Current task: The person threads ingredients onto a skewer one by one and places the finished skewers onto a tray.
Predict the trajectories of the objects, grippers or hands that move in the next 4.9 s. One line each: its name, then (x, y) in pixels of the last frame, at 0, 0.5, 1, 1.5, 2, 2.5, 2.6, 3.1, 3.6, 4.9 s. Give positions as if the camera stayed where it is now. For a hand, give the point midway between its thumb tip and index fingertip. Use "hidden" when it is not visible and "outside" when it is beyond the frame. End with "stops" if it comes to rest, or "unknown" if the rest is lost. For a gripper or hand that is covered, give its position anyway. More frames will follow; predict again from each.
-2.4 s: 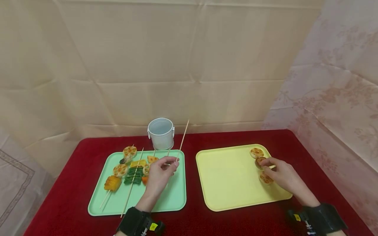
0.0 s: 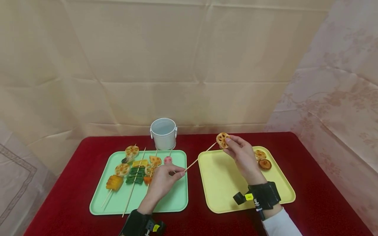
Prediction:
lotus root slice: (223, 140) (220, 142) (211, 147) (206, 152) (196, 161) (195, 163) (195, 164) (192, 166) (190, 166) (188, 166)
right hand: (227, 138) (223, 140) (216, 144) (211, 149) (200, 157) (197, 159) (198, 159) (221, 155) (251, 153) (258, 160)

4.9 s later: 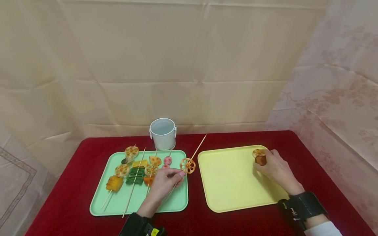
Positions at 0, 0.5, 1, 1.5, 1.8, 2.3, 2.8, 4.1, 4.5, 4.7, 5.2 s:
brown mushroom cap: (261, 159) (238, 151) (212, 144) (209, 143) (211, 142) (209, 143) (206, 144) (193, 156) stops
right hand: (258, 159) (232, 149) (211, 140) (210, 139) (212, 139) (211, 139) (208, 141) (195, 151) (207, 145) (215, 143) (243, 141)

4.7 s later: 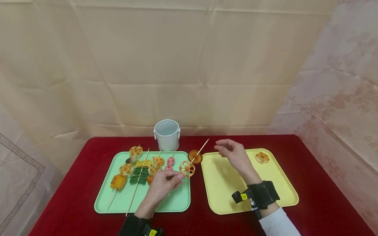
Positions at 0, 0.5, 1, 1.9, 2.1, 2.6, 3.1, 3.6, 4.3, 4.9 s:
lotus root slice: (262, 157) (262, 157) (262, 157) (261, 155) (261, 152) (248, 149) (234, 149) (225, 145) (217, 140) (214, 141)
right hand: (218, 145) (246, 144) (260, 150) (260, 157) (259, 153) (245, 147) (230, 146) (225, 141) (218, 135) (215, 137)

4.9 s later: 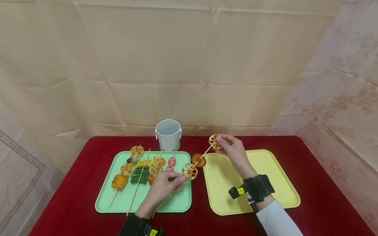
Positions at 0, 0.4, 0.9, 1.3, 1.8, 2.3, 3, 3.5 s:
wooden skewer: (190, 172) (190, 172) (190, 173) (193, 173) (194, 168) (194, 169) (188, 171) (176, 177)
lotus root slice: (190, 172) (190, 172) (190, 173) (194, 173) (191, 174) (190, 174) (185, 178) (175, 181)
brown mushroom cap: (199, 161) (200, 161) (200, 161) (203, 161) (200, 162) (199, 162) (192, 165) (180, 170)
lotus root slice: (216, 142) (210, 149) (209, 152) (211, 151) (208, 151) (207, 152) (199, 155) (186, 160)
left hand: (186, 179) (187, 179) (188, 180) (189, 182) (187, 181) (186, 182) (182, 185) (174, 190)
right hand: (217, 138) (211, 145) (206, 151) (208, 150) (206, 150) (204, 152) (208, 148) (212, 145)

